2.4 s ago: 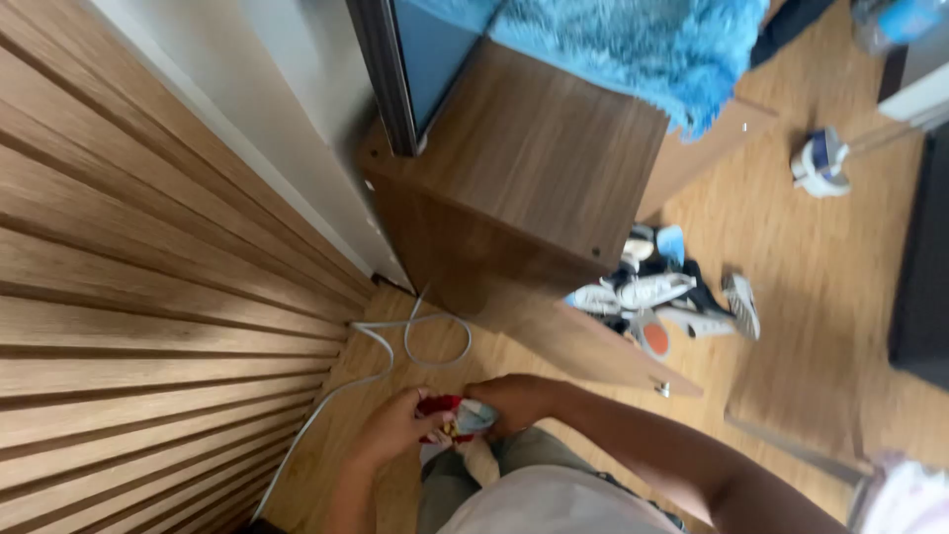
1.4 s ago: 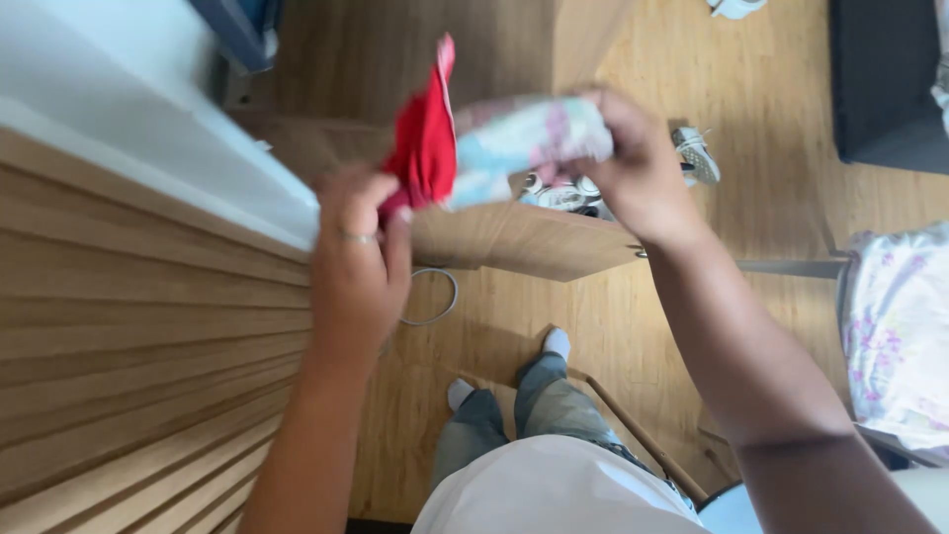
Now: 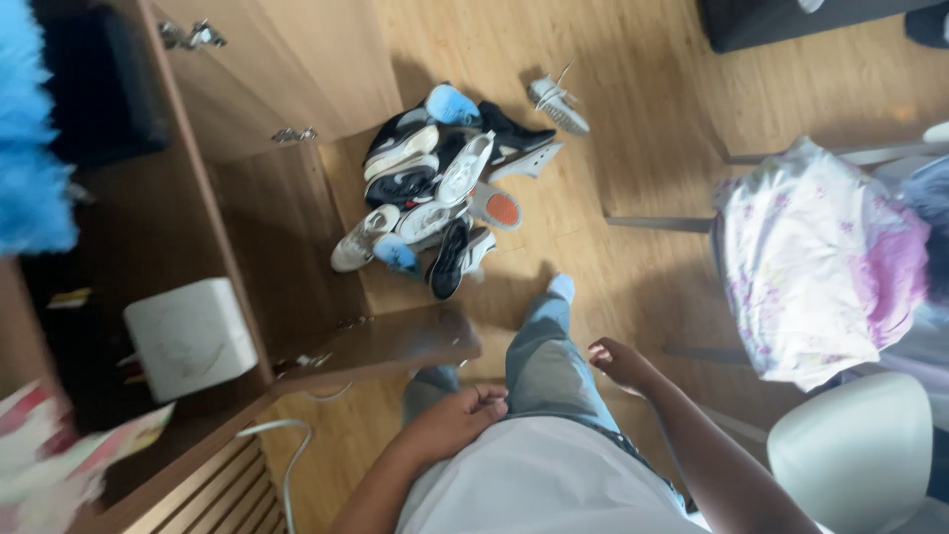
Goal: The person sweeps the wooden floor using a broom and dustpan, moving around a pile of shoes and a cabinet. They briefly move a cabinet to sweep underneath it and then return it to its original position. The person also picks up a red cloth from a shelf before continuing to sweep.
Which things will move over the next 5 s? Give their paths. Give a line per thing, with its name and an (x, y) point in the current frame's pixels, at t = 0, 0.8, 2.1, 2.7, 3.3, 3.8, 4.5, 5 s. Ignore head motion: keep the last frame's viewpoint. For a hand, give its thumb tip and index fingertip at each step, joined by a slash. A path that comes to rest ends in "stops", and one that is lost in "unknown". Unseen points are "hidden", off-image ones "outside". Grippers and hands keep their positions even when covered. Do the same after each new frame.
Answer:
left hand: (499, 409)/(502, 398) (630, 249)/(619, 253) outside outside outside outside outside outside
right hand: (596, 361)/(591, 351) (729, 292)/(724, 289) outside outside outside outside outside outside

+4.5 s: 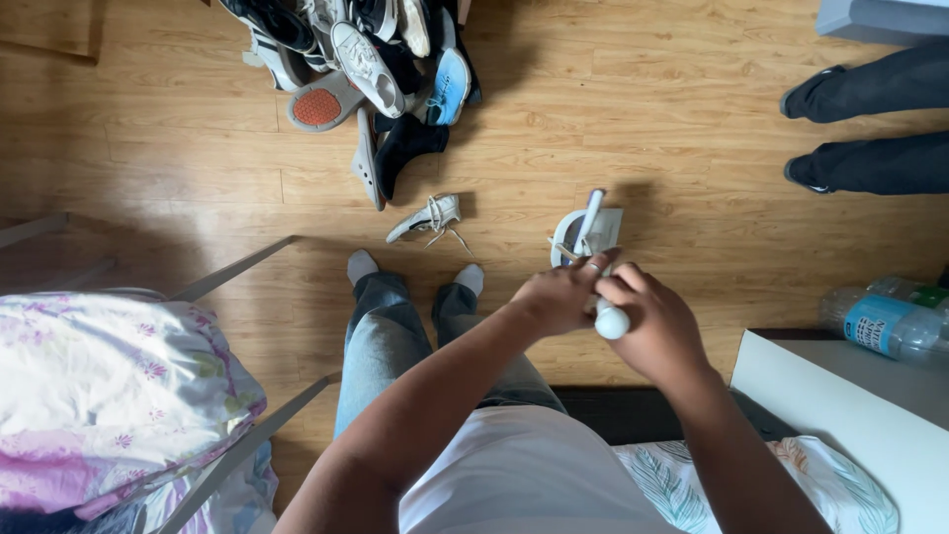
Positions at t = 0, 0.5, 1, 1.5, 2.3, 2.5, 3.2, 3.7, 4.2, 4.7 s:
broom with white grip and blue bristles: (592, 255) (556, 250) (546, 244) (441, 230) (123, 150) (19, 95) outside outside outside outside
white long-handled dustpan: (584, 239) (584, 219) (579, 218) (532, 192) (512, 181) (521, 157) (521, 157) (521, 157) hidden hidden
left hand: (592, 313)/(607, 253) (576, 295)/(570, 291) (571, 280)/(568, 270) (464, 265)/(450, 254) outside outside outside outside outside unknown
right hand: (608, 320)/(599, 300) (694, 320)/(734, 296) (653, 353)/(654, 320) (702, 329)/(665, 314) (452, 201)/(451, 182) (320, 152)/(325, 130) outside outside outside outside

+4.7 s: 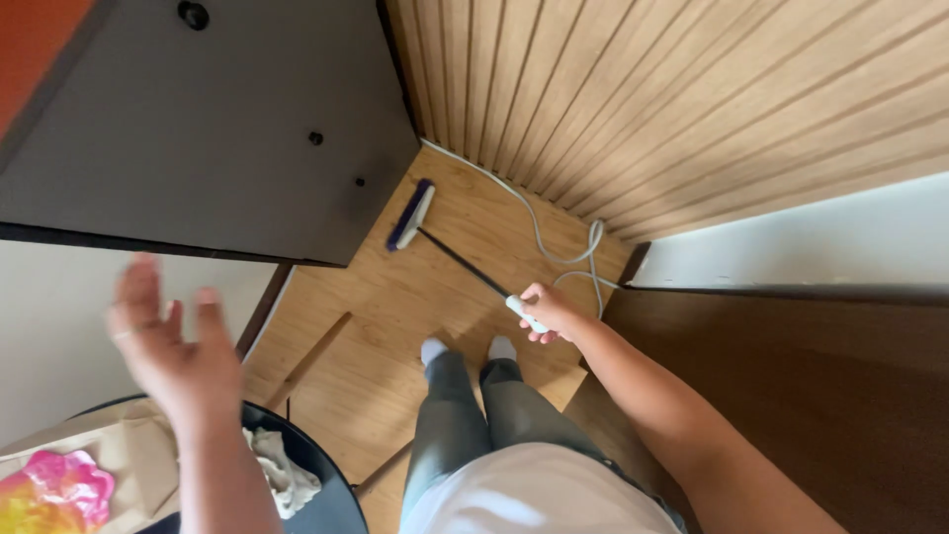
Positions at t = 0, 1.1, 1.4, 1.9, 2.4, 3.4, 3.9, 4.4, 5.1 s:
broom with white grip and blue bristles: (470, 268) (444, 68) (398, 15) (414, 43) (435, 39) (446, 77) (489, 156) (484, 173) (511, 152)
dark shoe cabinet with orange top: (208, 126) (173, 112) (169, 136) (167, 138) (169, 142) (197, 143) (208, 148) (216, 145) (202, 124)
left hand: (206, 303)/(140, 266) outside outside outside outside outside unknown
right hand: (517, 303)/(524, 304) outside outside outside outside outside (434, 79)/(452, 74) (464, 112)/(464, 89) (471, 139)/(453, 108)

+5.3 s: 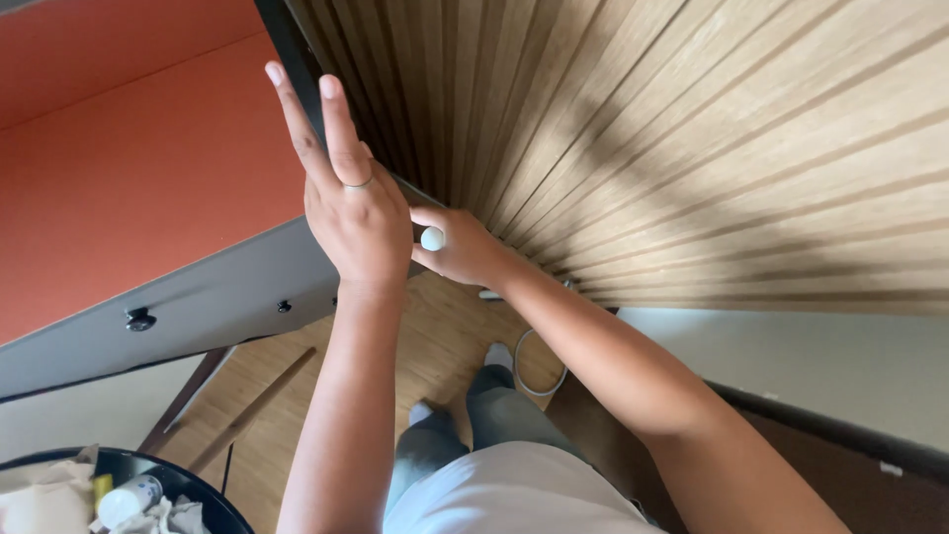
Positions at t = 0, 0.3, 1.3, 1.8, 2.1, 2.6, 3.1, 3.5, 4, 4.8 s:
broom with white grip and blue bristles: (452, 260) (445, 270) (499, 391) (476, 397) (479, 385) (537, 324) (519, 261) (443, 251) (408, 260) (410, 261)
dark shoe cabinet with orange top: (163, 200) (163, 193) (197, 313) (156, 401) (170, 415) (225, 367) stops
left hand: (338, 144)/(321, 88) (355, 172)/(276, 98) (336, 434)/(257, 377) unknown
right hand: (410, 254)/(401, 219) (408, 262)/(397, 214) (422, 437)/(374, 400) (427, 470)/(363, 478) (447, 444)/(415, 442) (540, 320)/(545, 312) (546, 255)/(554, 254) (513, 295)/(510, 280) (474, 318)/(470, 306) (468, 312)/(465, 299)

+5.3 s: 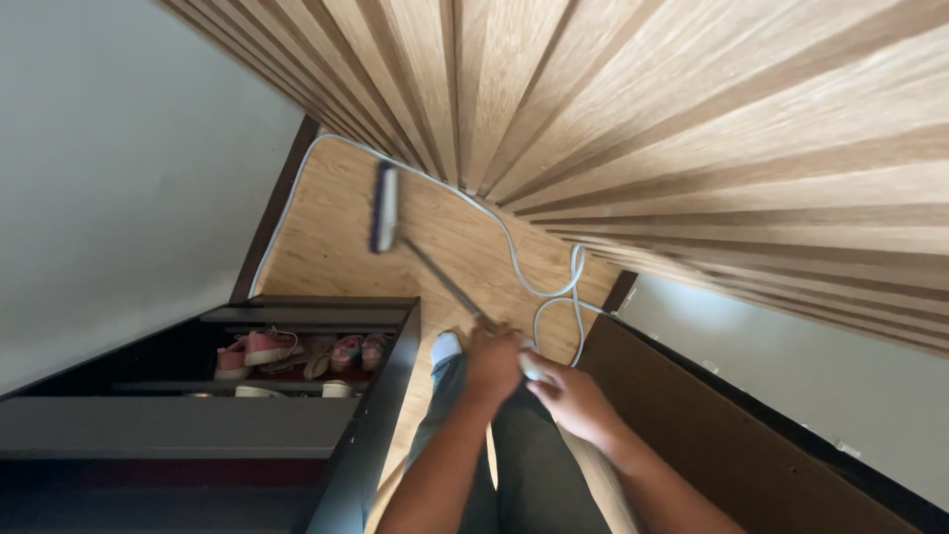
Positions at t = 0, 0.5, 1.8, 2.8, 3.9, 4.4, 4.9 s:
broom with white grip and blue bristles: (454, 289) (407, 299) (479, 325) (548, 363) (518, 351) (496, 347) (487, 347)
left hand: (512, 353)/(511, 343) (477, 341)/(468, 331) (529, 390)/(530, 375) (591, 431)/(593, 428) (573, 409)/(573, 388) (531, 406)/(540, 383) (526, 398)/(533, 382)
right hand: (532, 387)/(525, 354) (490, 362)/(479, 340) (553, 420)/(548, 397) (626, 489)/(615, 454) (603, 453)/(591, 423) (567, 454)/(556, 420) (551, 457)/(542, 436)

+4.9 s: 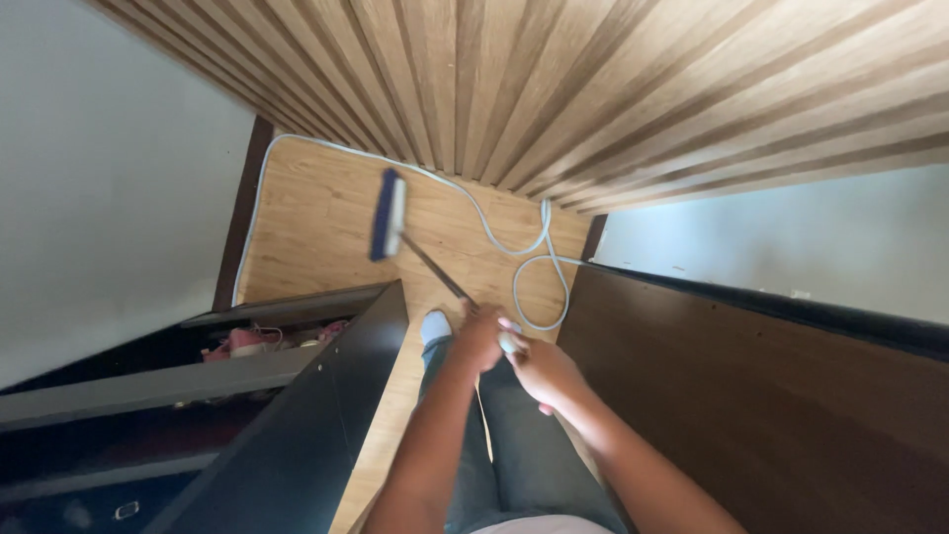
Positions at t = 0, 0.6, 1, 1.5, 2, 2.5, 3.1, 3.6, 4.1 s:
broom with white grip and blue bristles: (448, 282) (410, 267) (357, 276) (417, 250) (480, 290) (532, 338) (586, 355) (608, 357) (612, 370)
left hand: (499, 333)/(505, 317) (473, 333)/(476, 314) (418, 298)/(404, 284) (470, 298)/(458, 275) (531, 356)/(529, 337) (566, 405)/(572, 392) (632, 410)/(631, 389) (653, 406)/(657, 375) (591, 399)/(583, 364)
right hand: (515, 360)/(508, 348) (490, 352)/(493, 333) (422, 296)/(422, 290) (486, 300)/(481, 287) (559, 375)/(554, 365) (607, 444)/(602, 426) (687, 453)/(694, 426) (697, 457)/(719, 426) (640, 448)/(651, 409)

